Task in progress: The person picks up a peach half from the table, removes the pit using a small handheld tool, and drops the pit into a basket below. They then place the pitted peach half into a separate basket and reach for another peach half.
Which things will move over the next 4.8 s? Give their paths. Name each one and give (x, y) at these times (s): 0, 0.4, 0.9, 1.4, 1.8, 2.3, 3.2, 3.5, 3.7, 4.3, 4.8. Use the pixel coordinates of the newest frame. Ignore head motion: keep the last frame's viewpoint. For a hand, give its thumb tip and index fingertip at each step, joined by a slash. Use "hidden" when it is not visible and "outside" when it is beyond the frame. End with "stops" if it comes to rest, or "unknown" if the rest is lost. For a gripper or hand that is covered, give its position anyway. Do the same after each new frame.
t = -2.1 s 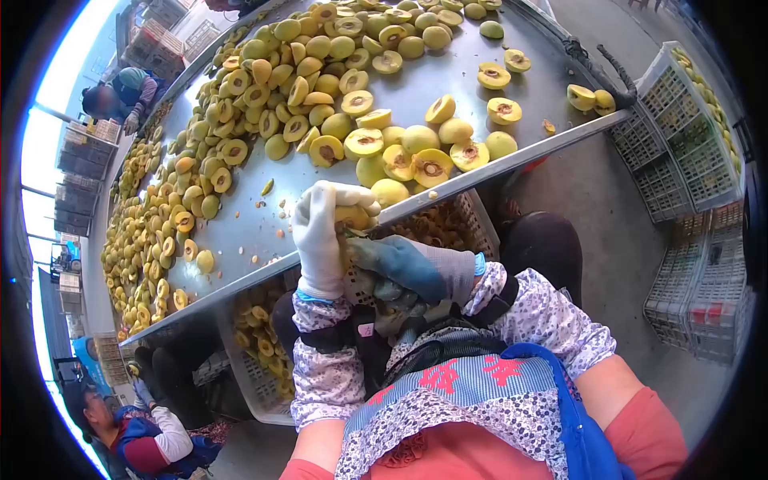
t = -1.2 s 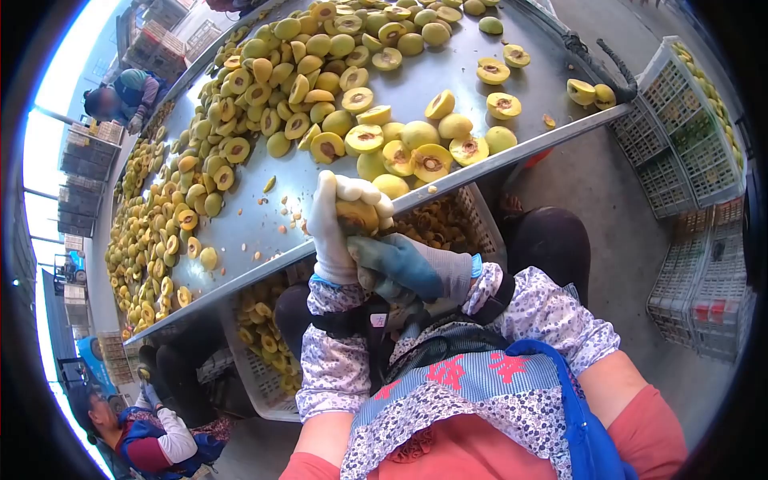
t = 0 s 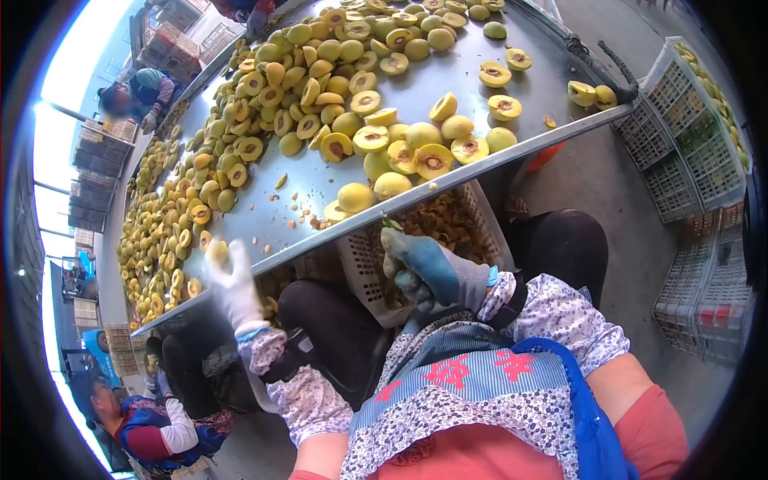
small metal pitting tool: (390, 223) (392, 194) (361, 203) (365, 215) (360, 213) (359, 218) (355, 230) (360, 239) (354, 231) (367, 232) (380, 199)
yellow-green peach half: (355, 198) (349, 182) (344, 189) (347, 195) (345, 194) (350, 203) (358, 217) (344, 214) (353, 218) (271, 229) hidden
left hand: (234, 244)/(218, 240) (365, 185)/(356, 161) (310, 167)/(347, 160) (308, 172)/(351, 168) (313, 179)/(347, 161) (340, 178)/(368, 189) (352, 181)/(381, 204) (313, 180)/(351, 189) (326, 179)/(365, 199) (237, 210)/(261, 198) (343, 200)/(323, 196)
right hand: (386, 229)/(393, 272) (386, 209)/(393, 241) (356, 217)/(361, 217) (360, 225)/(363, 226) (357, 222)/(350, 236) (349, 229)/(368, 266) (362, 238)/(382, 282) (354, 247)/(368, 278) (362, 244)/(377, 285) (368, 244)/(378, 283) (375, 212)/(381, 245)

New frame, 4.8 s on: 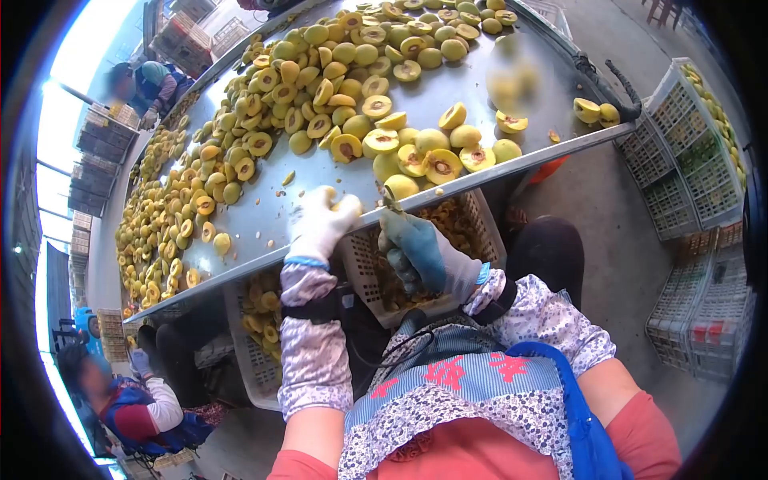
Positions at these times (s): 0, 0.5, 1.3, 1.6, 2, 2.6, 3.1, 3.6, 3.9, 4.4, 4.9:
small metal pitting tool: (389, 200) (381, 202) (365, 212) hidden hidden hidden hidden (373, 201) (379, 187) (389, 174) (359, 206)
yellow peach half: (335, 205) (350, 188) (341, 199) (345, 192) (347, 209) (333, 229) hidden hidden hidden hidden hidden
peach half with dark pit: (346, 149) (346, 149) (346, 149) (346, 149) (346, 149) hidden hidden (351, 143) (346, 166) (359, 187) (347, 194)
left hand: (350, 200)/(331, 195) (345, 183)/(343, 169) (321, 179)/(342, 177) (341, 183)/(355, 175) (334, 175)/(358, 181) (320, 179)/(354, 187) (238, 278)/(232, 279) (360, 148)/(349, 128) (353, 165)/(348, 153) (329, 165)/(356, 158) (293, 169)/(344, 163)
right hand: (384, 212)/(387, 244) (372, 214)/(375, 220) (359, 226)/(365, 223) (377, 216)/(371, 230) (369, 269)/(344, 247) (394, 232)/(400, 248) (370, 252)/(379, 273) (365, 215)/(371, 236) (366, 204)/(366, 216) (372, 180)/(363, 185) (354, 218)/(364, 213)

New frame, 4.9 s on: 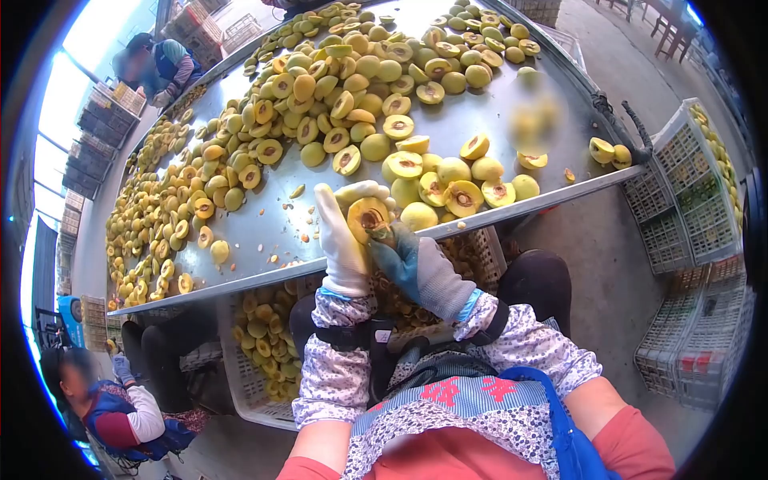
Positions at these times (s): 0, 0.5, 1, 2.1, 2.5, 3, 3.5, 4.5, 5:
small metal pitting tool: (380, 233) (383, 245) (386, 245) (378, 263) (375, 270) (393, 264) (398, 250) (386, 226) (386, 232)
peach half with dark pit: (368, 220) (373, 235) (376, 233) (405, 233) (339, 220) hidden hidden hidden hidden
yellow peach half: (347, 160) (347, 160) (347, 160) (347, 160) (347, 160) (347, 160) (355, 157) (370, 211) (376, 218)
left hand: (316, 189)/(370, 188) (341, 189)/(383, 211) (338, 193)/(387, 209) (396, 215)/(410, 237) (300, 195)/(332, 194) (276, 214)/(266, 203) (371, 175)/(354, 152) (339, 189)/(369, 175) (349, 195)/(372, 188)
right hand: (376, 246)/(384, 240) (376, 257)/(383, 258) (378, 252)/(376, 266) (386, 278)/(399, 286) (379, 294)/(393, 309) (397, 281)/(404, 286) (397, 266)/(402, 269) (380, 239)/(384, 234) (374, 246)/(371, 244)

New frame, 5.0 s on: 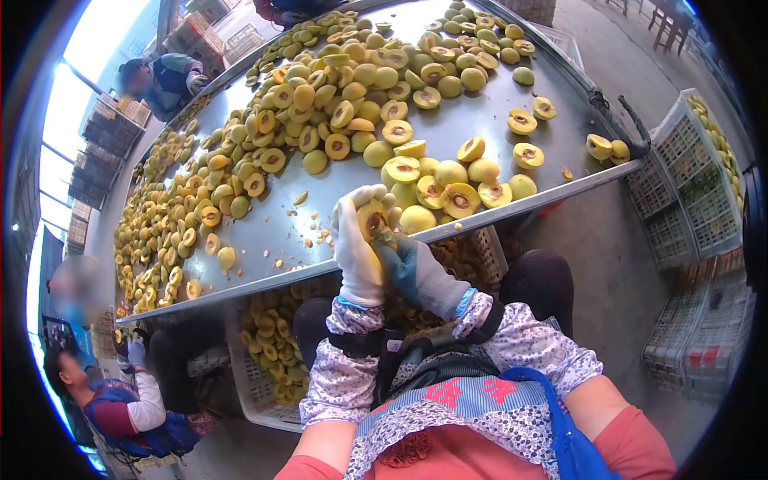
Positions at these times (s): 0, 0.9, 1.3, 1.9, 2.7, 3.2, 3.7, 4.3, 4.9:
yellow peach half: (372, 221) (380, 227) (381, 213) (384, 213) (360, 229) (364, 237) (370, 237) (390, 284) (300, 289)
left hand: (346, 200)/(368, 192) (370, 208)/(376, 198) (362, 200)/(384, 203) (375, 206)/(390, 204) (330, 207)/(350, 195) (348, 222)/(375, 209) (351, 213)/(372, 221) (370, 249)/(406, 273) (265, 267)/(286, 267)
right hand: (373, 249)/(371, 247) (383, 252)/(382, 249) (403, 241)/(393, 239) (402, 243)/(395, 243) (373, 256)/(377, 260) (384, 253)/(380, 275) (374, 281)/(362, 280) (408, 282)/(407, 306) (414, 308)/(430, 300)

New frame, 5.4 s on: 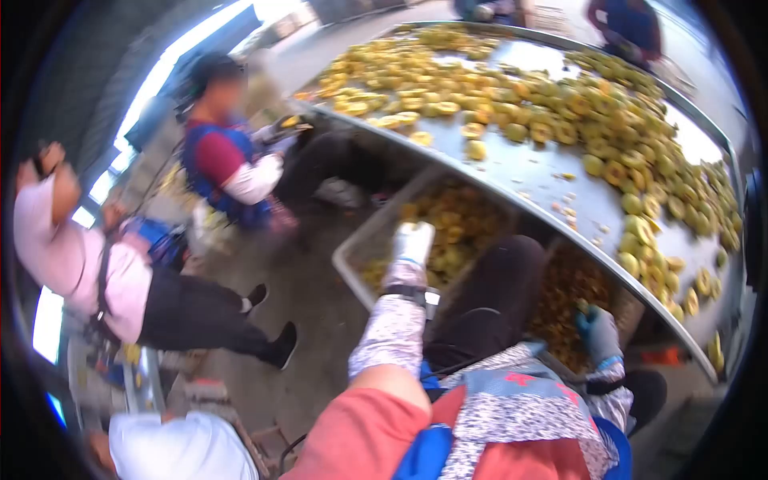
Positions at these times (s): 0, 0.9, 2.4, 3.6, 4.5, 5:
small metal pitting tool: hidden (591, 259) (623, 238) (623, 252) (625, 267) (651, 257)
yellow-green peach half: (632, 204) (632, 204) (626, 226) (628, 244) hidden hidden
yellow-green peach half: (639, 225) (639, 225) (639, 225) (639, 225) (639, 225) (623, 216)
left hand: (428, 225)/(422, 230) (580, 162)/(575, 164) (627, 197)/(641, 212) (639, 214)/(639, 242) (582, 196)/(575, 173) (622, 228)/(620, 211)
right hand: (576, 312)/(581, 320) (588, 275)/(583, 278) (620, 243)/(616, 242) (627, 252)/(612, 276) (623, 271)/(603, 297) (645, 261)/(629, 275)

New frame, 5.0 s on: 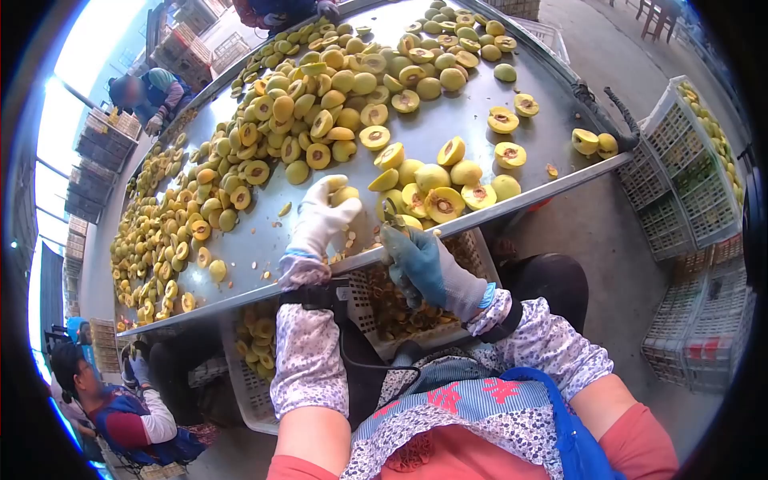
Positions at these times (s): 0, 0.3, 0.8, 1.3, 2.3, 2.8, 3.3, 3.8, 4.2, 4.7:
small metal pitting tool: (391, 216) (377, 217) (369, 230) (372, 236) (368, 257) (359, 263) (397, 287) (405, 226) (387, 227) (373, 237)
yellow-green peach half: (344, 197) (346, 211) (354, 219) (360, 222) (361, 233) (362, 248) (252, 283) hidden hidden hidden
pale yellow peach half: (384, 180) (384, 180) (384, 180) (384, 180) (384, 180) (384, 180) (384, 180) (385, 176) (365, 218) (357, 224)
left hand: (358, 202)/(347, 186) (360, 215)/(345, 190) (319, 205)/(355, 190) (325, 209)/(359, 193) (344, 208)/(364, 204) (335, 213)/(362, 215) (230, 258)/(242, 251) (396, 181)/(385, 162) (346, 189)/(382, 181) (325, 201)/(356, 185)
right hand: (385, 231)/(387, 259) (372, 229)/(378, 246) (358, 243)/(361, 248) (364, 244)/(366, 250) (361, 272)/(357, 277) (355, 269)/(376, 300) (398, 300)/(414, 298) (398, 244)/(401, 245) (384, 241)/(390, 243) (365, 250)/(372, 254)

